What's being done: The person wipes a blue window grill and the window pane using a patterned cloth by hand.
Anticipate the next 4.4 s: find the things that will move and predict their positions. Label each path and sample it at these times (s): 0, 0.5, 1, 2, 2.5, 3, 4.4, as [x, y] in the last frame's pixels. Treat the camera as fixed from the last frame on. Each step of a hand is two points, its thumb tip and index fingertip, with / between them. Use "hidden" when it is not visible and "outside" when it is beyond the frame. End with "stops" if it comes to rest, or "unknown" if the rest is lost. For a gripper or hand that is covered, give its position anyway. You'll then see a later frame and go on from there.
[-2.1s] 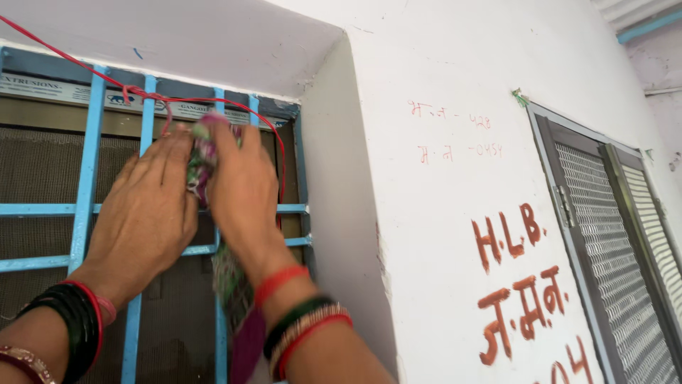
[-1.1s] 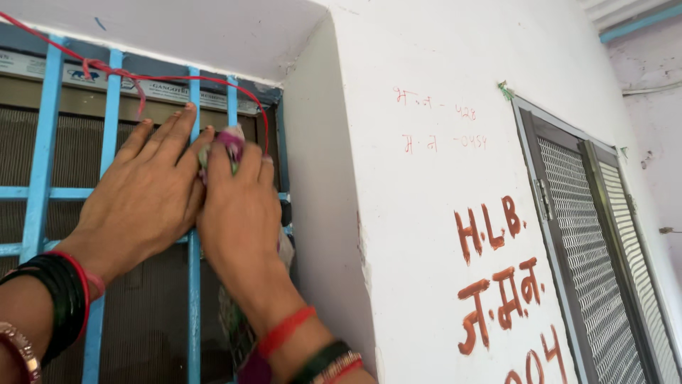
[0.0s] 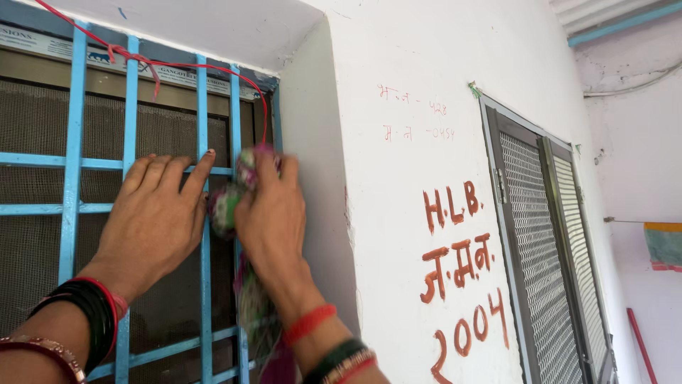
patterned purple and green cloth: [237, 197] [205, 199] [143, 176] [95, 146] outside outside outside
left hand: [202, 200]/[203, 151] [172, 172]/[179, 126] [85, 195]/[69, 124] outside outside outside outside
right hand: [252, 194]/[253, 158] [209, 208]/[224, 161] [123, 218]/[113, 151] outside outside outside outside

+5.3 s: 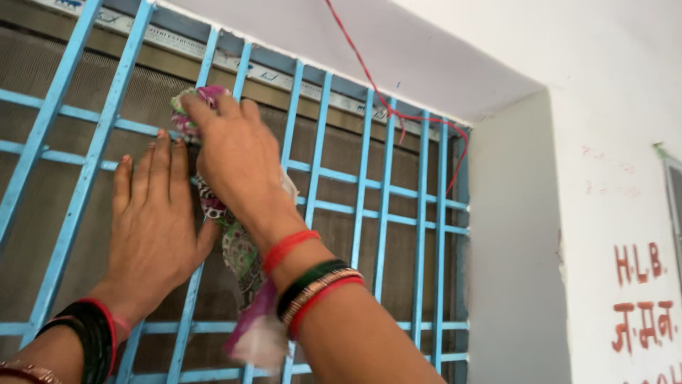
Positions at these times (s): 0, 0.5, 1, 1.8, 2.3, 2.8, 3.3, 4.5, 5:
patterned purple and green cloth: [218, 187] [183, 215] [173, 324] [159, 366] [128, 380] outside [156, 339] outside outside
left hand: [218, 220]/[177, 143] [186, 311]/[168, 271] [172, 349]/[138, 282] [149, 344]/[132, 270] [84, 326]/[103, 251] [52, 334]/[62, 266] [108, 347]/[108, 284] outside outside
right hand: [199, 137]/[183, 92] [163, 260]/[162, 206] [187, 325]/[173, 283] [174, 335]/[176, 288] [114, 303]/[120, 292] [89, 318]/[91, 311] [164, 367]/[136, 321] outside outside

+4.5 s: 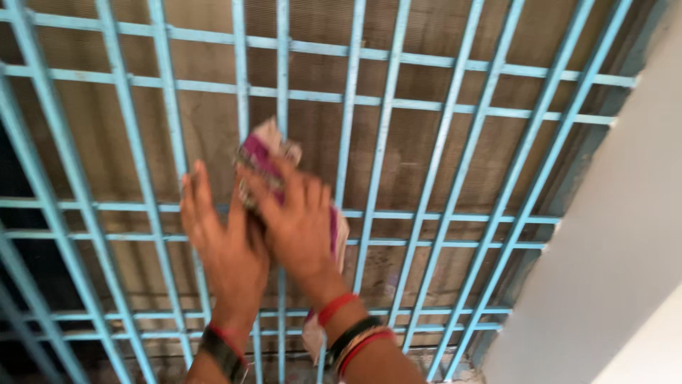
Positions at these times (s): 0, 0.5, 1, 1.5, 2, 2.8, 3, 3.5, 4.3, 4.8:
patterned purple and green cloth: [266, 165] [273, 179] [280, 251] [274, 295] [271, 252] [282, 245] [317, 214] [302, 286] [343, 215] [346, 244]
left hand: [248, 212]/[240, 175] [268, 213]/[240, 169] [275, 283]/[268, 243] [274, 321]/[267, 285] [273, 272]/[271, 246] [282, 270]/[279, 240] [310, 240]/[309, 209] [298, 316]/[299, 276] [341, 266]/[324, 215] [339, 269]/[332, 225]
right hand: [257, 202]/[244, 166] [286, 213]/[276, 180] [290, 284]/[275, 255] [286, 326]/[273, 292] [284, 279]/[277, 250] [292, 273]/[284, 242] [319, 240]/[315, 210] [307, 317]/[301, 290] [354, 250]/[355, 212] [344, 270]/[363, 246]

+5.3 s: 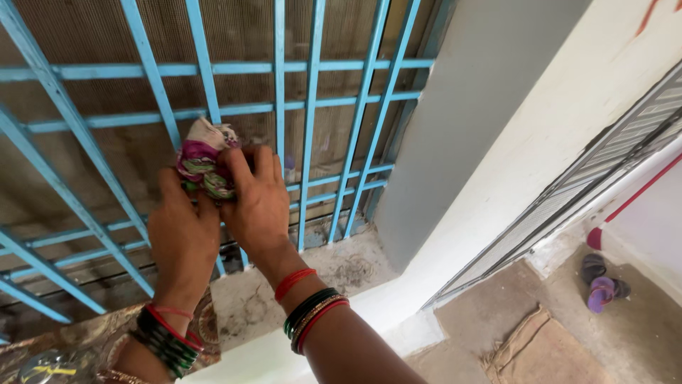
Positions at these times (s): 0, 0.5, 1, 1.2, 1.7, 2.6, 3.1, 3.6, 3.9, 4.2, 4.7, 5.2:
patterned purple and green cloth: [208, 160] [194, 129] [220, 192] [218, 168] [180, 148] [246, 74] [254, 192] [294, 99] [292, 171] [316, 60] [329, 103] [321, 170]
left hand: [204, 191]/[189, 182] [174, 153]/[174, 151] [171, 193]/[200, 193] [185, 177]/[189, 175] [181, 174]/[158, 151] [246, 101]/[213, 70] [254, 213]/[231, 185] [288, 122]/[273, 99] [284, 183]/[262, 162] [296, 101]/[287, 80] [308, 127]/[315, 95] [310, 185]/[322, 159]
right hand: [217, 190]/[223, 161] [188, 154]/[219, 123] [234, 199]/[241, 169] [227, 175]/[237, 139] [200, 170]/[201, 142] [255, 101]/[261, 50] [264, 216]/[262, 176] [296, 127]/[311, 86] [307, 181]/[309, 153] [328, 95]/[342, 57] [320, 127]/[334, 90] [316, 189]/[328, 159]

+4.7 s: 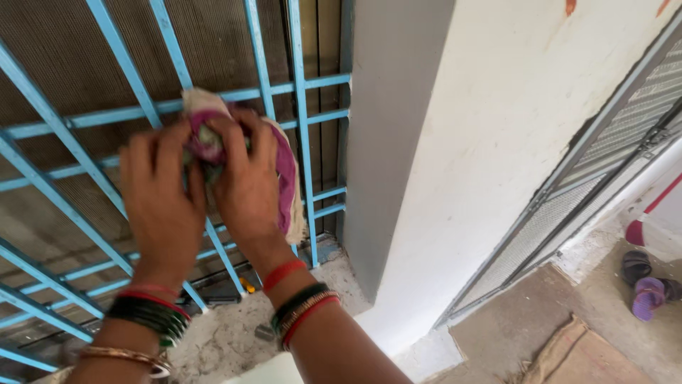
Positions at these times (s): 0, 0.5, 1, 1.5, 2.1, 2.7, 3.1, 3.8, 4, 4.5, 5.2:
patterned purple and green cloth: [215, 137] [244, 204] [252, 212] [176, 149] [39, 136] [44, 187] [34, 224] outside [23, 229] [27, 233] [104, 252]
left hand: [194, 165]/[186, 131] [228, 222]/[234, 194] [240, 229]/[247, 200] [161, 179]/[138, 150] [29, 164]/outside [47, 234]/[12, 191] [25, 250]/outside outside [37, 242]/[4, 211] [38, 247]/[11, 213] [105, 261]/[94, 228]
right hand: [219, 162]/[213, 122] [248, 223]/[255, 190] [256, 230]/[265, 199] [198, 173]/[177, 128] [63, 152]/[88, 99] [73, 214]/[43, 182] [62, 227]/[49, 197] outside [29, 243]/outside [38, 238]/[24, 210] [105, 268]/[97, 234]

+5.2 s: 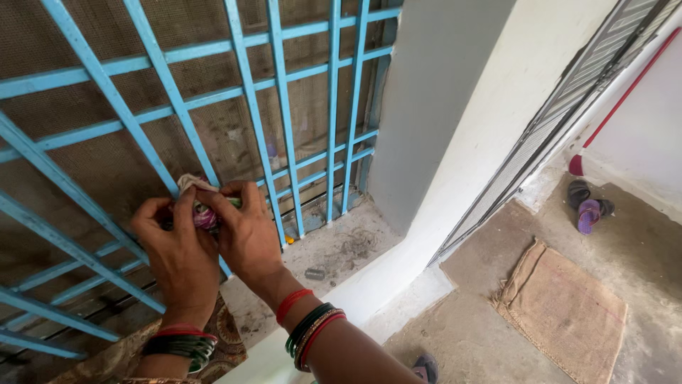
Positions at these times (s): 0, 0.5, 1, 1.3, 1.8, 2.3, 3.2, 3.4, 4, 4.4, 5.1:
patterned purple and green cloth: [200, 208] [223, 150] [229, 140] [250, 5] [268, 127] [269, 80] [281, 117] [279, 168] [277, 175] [201, 109] [172, 159]
left hand: [197, 219]/[187, 186] [227, 174]/[221, 134] [225, 171]/[217, 120] [240, 53]/outside [258, 112]/[257, 37] [234, 112]/[230, 41] [252, 127]/[239, 51] [243, 131]/[242, 37] [238, 154]/[253, 94] [197, 179]/[188, 134] [157, 184]/[118, 117]
right hand: [204, 222]/[197, 189] [236, 155]/[234, 130] [248, 154]/[243, 127] [279, 30]/outside [288, 147]/[284, 100] [253, 110]/[277, 34] [272, 144]/[276, 84] [274, 188]/[290, 135] [255, 195]/[285, 157] [204, 143]/[210, 99] [163, 181]/[183, 146]

